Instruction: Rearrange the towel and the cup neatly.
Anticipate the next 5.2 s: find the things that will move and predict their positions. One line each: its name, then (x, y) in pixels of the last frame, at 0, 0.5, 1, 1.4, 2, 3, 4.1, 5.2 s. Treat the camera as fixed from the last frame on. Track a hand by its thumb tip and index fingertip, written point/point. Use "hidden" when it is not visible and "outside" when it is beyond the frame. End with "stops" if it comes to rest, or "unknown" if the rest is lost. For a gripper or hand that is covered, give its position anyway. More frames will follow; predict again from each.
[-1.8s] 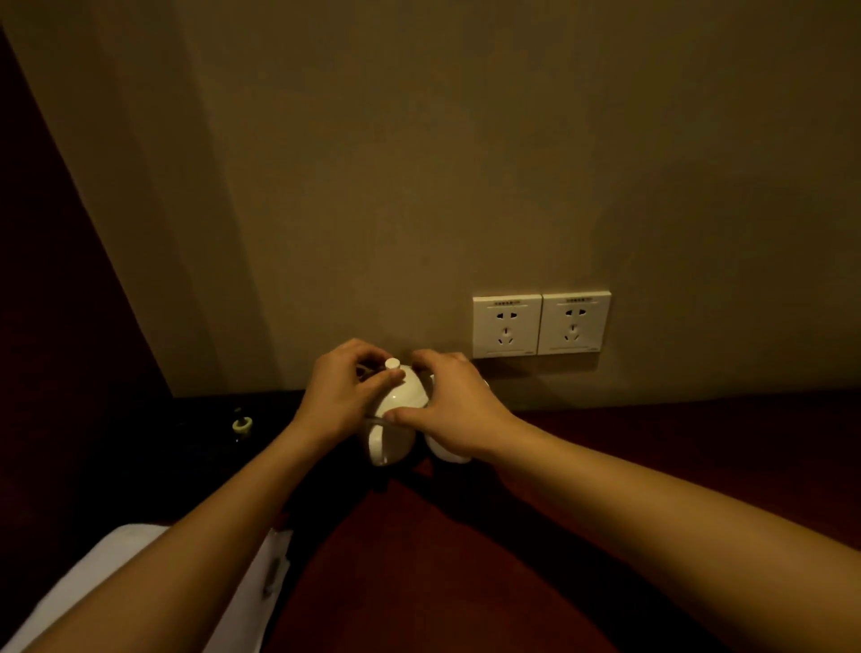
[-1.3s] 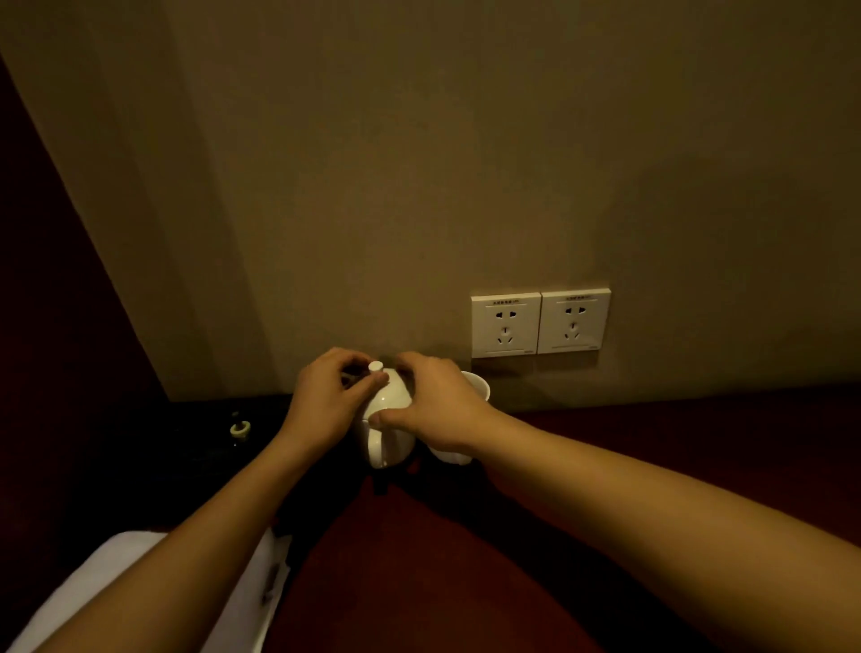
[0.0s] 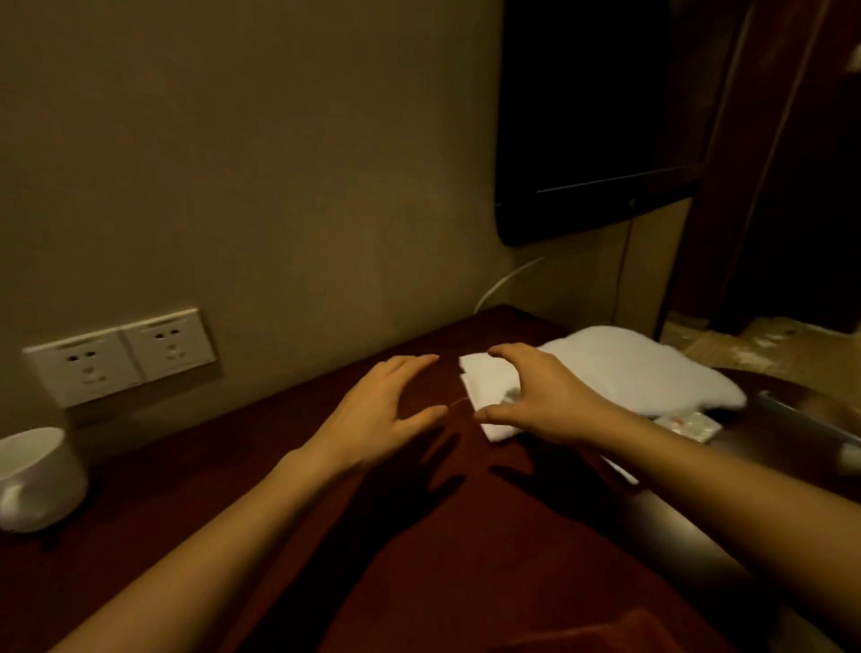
folded white towel: (612, 373) (612, 373) (596, 366) (548, 386) (482, 418) (10, 615) outside outside
left hand: (442, 407)/(432, 349) (594, 423)/(596, 361) (509, 396)/(525, 369) (470, 421)/(486, 400) (407, 399)/(369, 391) outside unknown
right hand: (465, 412)/(479, 340) (647, 402)/(657, 347) (656, 400)/(670, 363) (620, 392)/(622, 379) (552, 381)/(589, 382) (198, 442)/(211, 392) outside outside

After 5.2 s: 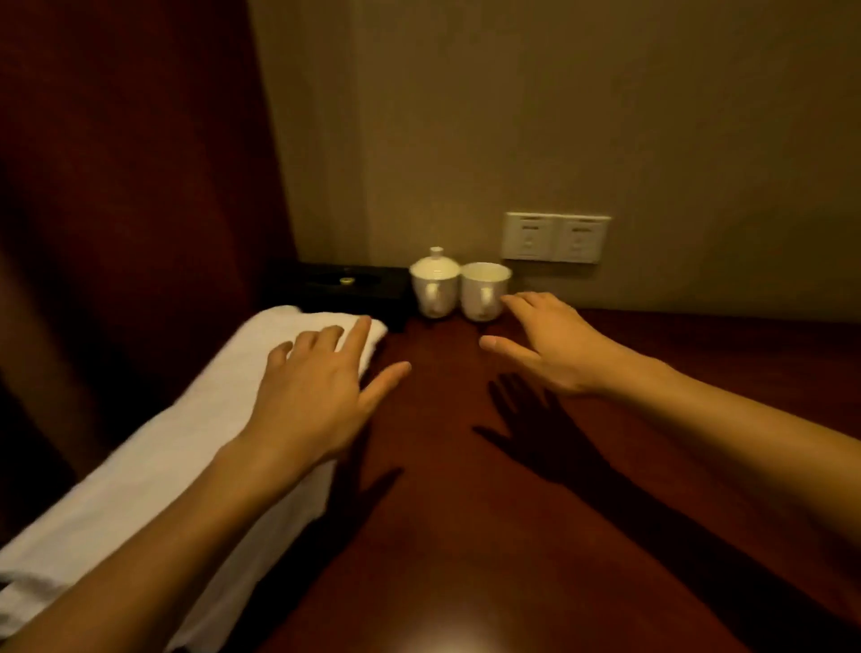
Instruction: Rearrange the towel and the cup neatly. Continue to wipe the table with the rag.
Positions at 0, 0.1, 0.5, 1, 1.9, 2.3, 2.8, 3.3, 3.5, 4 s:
white remote control: outside outside outside outside (679, 402) (486, 358) (466, 332) (468, 330) (480, 335) (480, 335)
left hand: (408, 360)/(368, 309) (480, 352)/(441, 292) (840, 427)/(771, 334) outside (656, 410)/(670, 357) (466, 373)/(472, 328) (446, 339)/(454, 306) (452, 341)/(458, 303) (501, 340)/(506, 298) (833, 490)/(845, 419)
right hand: (479, 336)/(499, 294) (571, 345)/(592, 300) outside outside (696, 426)/(694, 387) (495, 377)/(501, 343) (472, 344)/(484, 322) (487, 344)/(500, 312) (532, 345)/(546, 305) (839, 454)/(842, 392)

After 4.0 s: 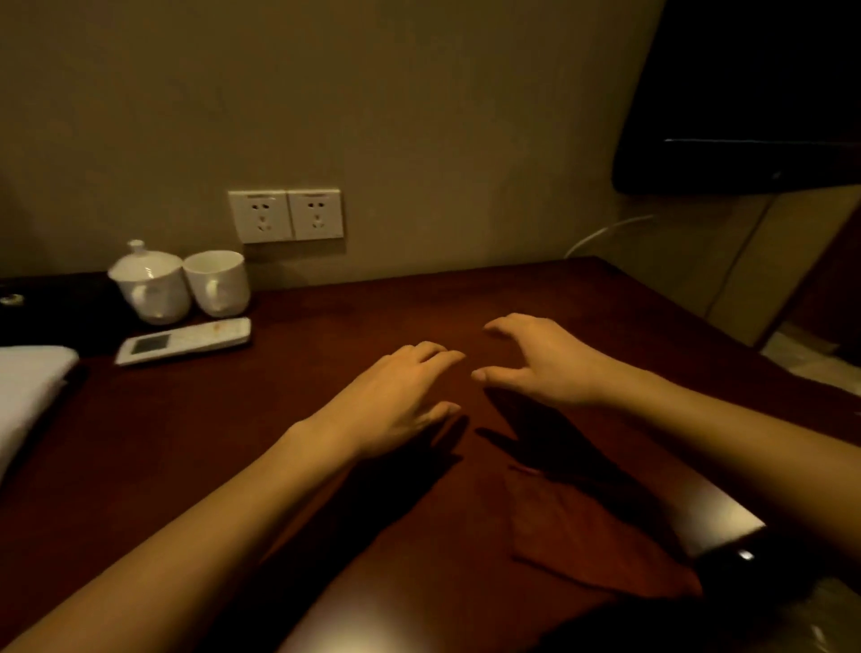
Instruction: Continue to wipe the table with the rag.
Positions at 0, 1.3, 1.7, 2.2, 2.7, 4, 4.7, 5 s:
dark red rag: (592, 539) (557, 455) (486, 353) (468, 395) (523, 481) (454, 333) (452, 288) (470, 311)
left hand: (467, 405)/(474, 346) (553, 409)/(554, 407) (482, 321)/(478, 323) (485, 388)/(468, 397) (548, 509)/(536, 488) (456, 331)/(439, 307) (454, 285)/(442, 279) (476, 314)/(461, 303)
right hand: (472, 374)/(481, 322) (561, 407)/(551, 406) (497, 328)/(489, 324) (481, 384)/(473, 381) (551, 496)/(537, 481) (467, 326)/(464, 317) (462, 285)/(462, 282) (483, 311)/(480, 304)

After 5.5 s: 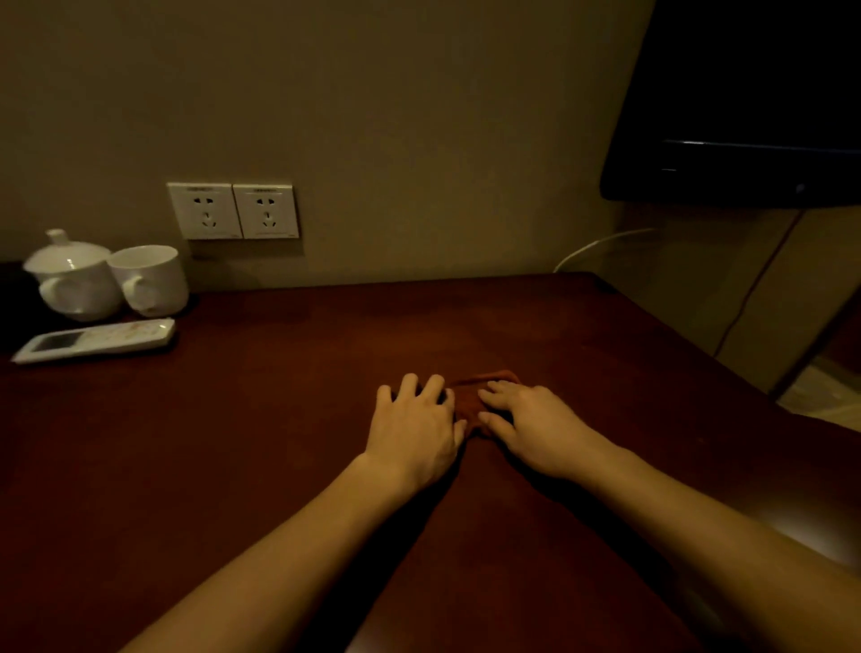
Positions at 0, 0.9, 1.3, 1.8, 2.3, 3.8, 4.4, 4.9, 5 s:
dark red rag: (468, 404) (592, 605) (561, 490) (550, 445) (666, 576) (568, 452) (509, 349) (495, 339) (496, 353)
left hand: (469, 419)/(449, 391) outside/(553, 595) (575, 534)/(538, 483) (561, 472)/(529, 441) (691, 631)/(629, 563) (587, 484)/(547, 449) (519, 368)/(494, 357) (501, 353)/(480, 342) (502, 368)/(482, 356)
right hand: (478, 413)/(478, 387) (601, 632)/(584, 558) (567, 516)/(559, 468) (559, 461)/(553, 425) (691, 622)/(648, 532) (569, 477)/(559, 428) (510, 365)/(509, 349) (498, 349)/(498, 339) (499, 363)/(499, 349)

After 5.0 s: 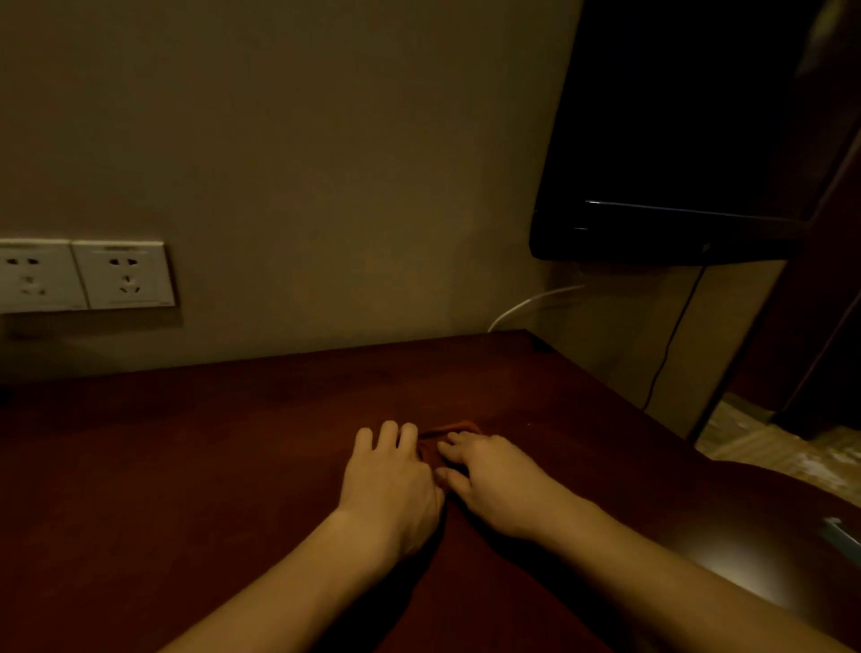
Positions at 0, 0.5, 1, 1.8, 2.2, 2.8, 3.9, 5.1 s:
dark red rag: (430, 448) (446, 491) (403, 383) (414, 378) (444, 392) (437, 349) (536, 438) (633, 542)
left hand: (438, 471)/(413, 451) (455, 534)/(427, 500) (405, 399)/(387, 384) (416, 395)/(400, 385) (450, 409)/(428, 395) (437, 354)/(421, 348) (543, 457)/(515, 429) (662, 580)/(612, 526)
right hand: (435, 462)/(434, 439) (448, 520)/(442, 472) (407, 396)/(409, 384) (419, 391)/(419, 387) (449, 406)/(444, 397) (442, 354)/(447, 354) (541, 449)/(533, 424) (644, 558)/(620, 506)

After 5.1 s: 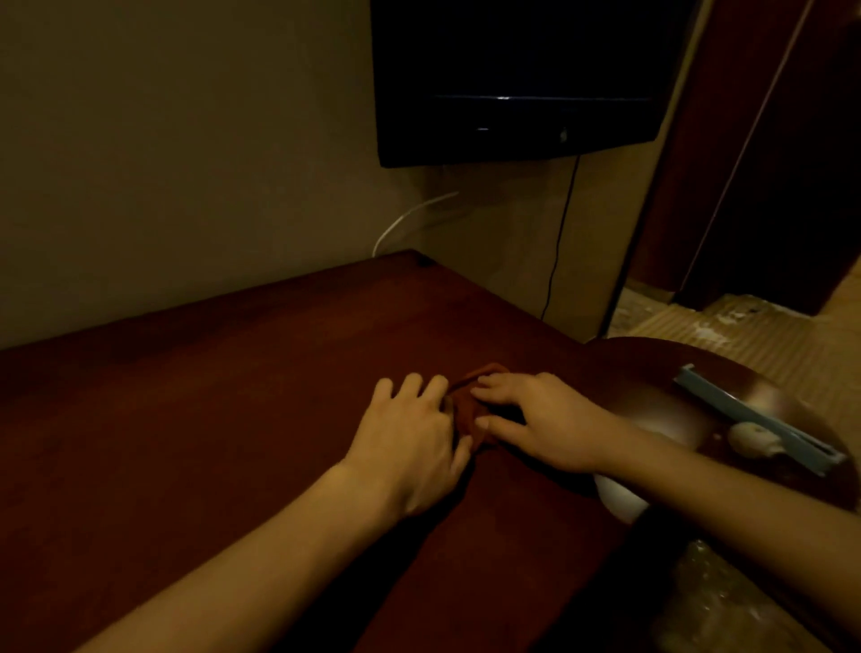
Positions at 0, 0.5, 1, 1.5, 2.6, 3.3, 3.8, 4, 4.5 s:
dark red rag: (465, 408) (461, 379) (461, 374) (575, 526) (623, 397) (635, 421) (496, 320) (473, 305) (504, 353)
left hand: (479, 430)/(451, 399) (460, 391)/(445, 372) (461, 390)/(444, 368) (584, 578)/(542, 514) (633, 417)/(608, 386) (646, 445)/(614, 407) (501, 332)/(484, 316) (480, 316)/(463, 306) (512, 370)/(491, 345)
right hand: (473, 418)/(462, 383) (465, 388)/(458, 359) (473, 386)/(463, 357) (593, 553)/(564, 481) (632, 408)/(627, 380) (634, 431)/(625, 391) (495, 327)/(498, 309) (473, 313)/(478, 298) (507, 363)/(509, 337)

